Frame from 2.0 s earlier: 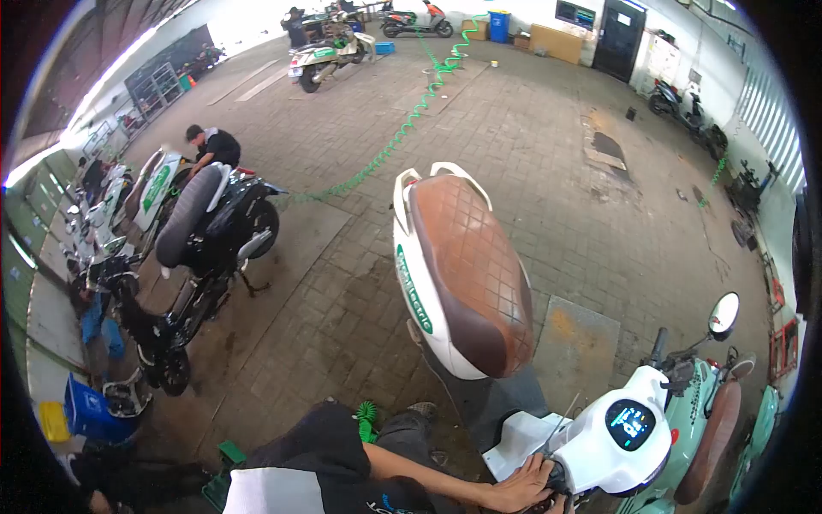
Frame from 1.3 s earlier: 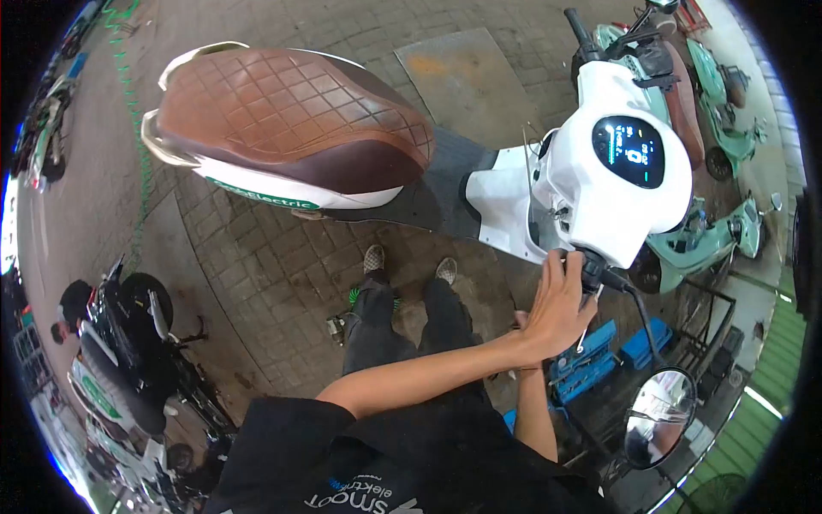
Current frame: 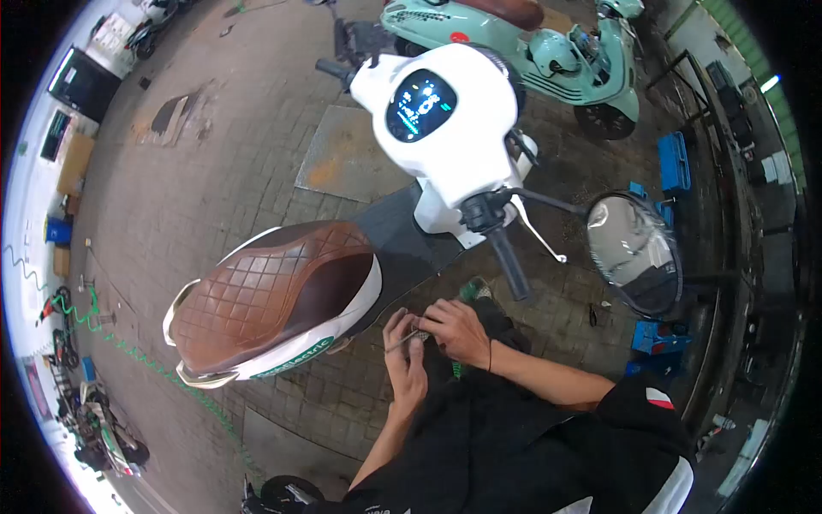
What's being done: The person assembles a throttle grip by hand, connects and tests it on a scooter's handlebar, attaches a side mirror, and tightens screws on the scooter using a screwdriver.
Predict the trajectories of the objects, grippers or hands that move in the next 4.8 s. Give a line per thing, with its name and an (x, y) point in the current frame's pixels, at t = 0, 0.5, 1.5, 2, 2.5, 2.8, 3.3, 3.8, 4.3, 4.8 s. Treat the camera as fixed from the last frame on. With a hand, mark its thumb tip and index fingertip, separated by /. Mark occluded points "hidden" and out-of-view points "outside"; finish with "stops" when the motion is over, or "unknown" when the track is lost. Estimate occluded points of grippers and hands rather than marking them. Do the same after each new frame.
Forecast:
long screwdriver with green and black handle: (411, 337) (524, 316) (575, 176) (570, 162) (570, 160) (571, 160) (569, 161) (572, 162) (576, 161) (587, 177)
left hand: (416, 337)/(410, 317) (458, 317)/(475, 317) (501, 214)/(458, 210) stops
right hand: (431, 332)/(417, 322) (579, 322)/(566, 306) (624, 177)/(608, 161) (619, 156)/(602, 142) (616, 155)/(600, 141) (616, 154)/(600, 141) (617, 152)/(599, 139) (617, 157)/(603, 144) (622, 155)/(609, 143) (641, 173)/(624, 165)

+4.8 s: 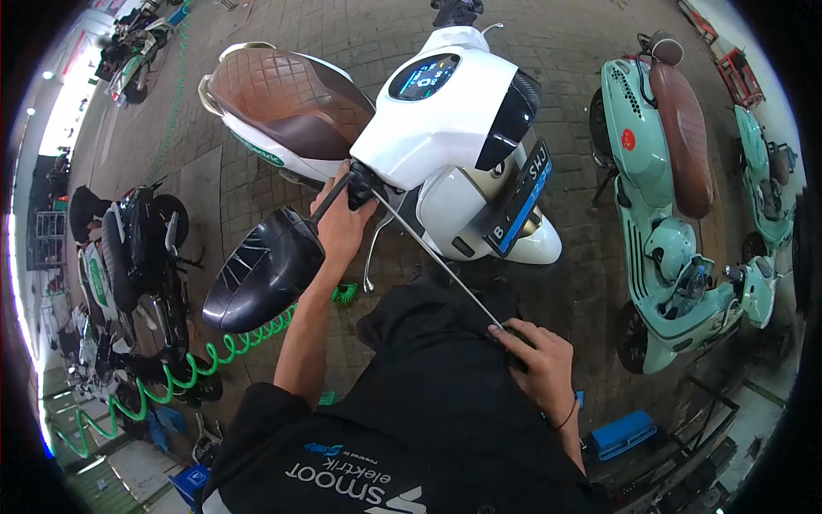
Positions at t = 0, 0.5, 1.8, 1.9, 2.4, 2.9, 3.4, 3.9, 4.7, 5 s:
long screwdriver with green and black handle: (460, 283) (471, 281) (458, 280) (448, 281) (476, 270) (471, 265) (467, 255) (442, 230) (425, 218) (425, 217)
right hand: (512, 361)/(498, 327) (516, 362)/(514, 325) (503, 379)/(501, 338) (503, 387)/(502, 348) (542, 358)/(551, 295) (507, 314)/(509, 288) (479, 272)/(479, 279) (463, 242)/(469, 247) (433, 234)/(443, 227) (440, 222)/(445, 227)

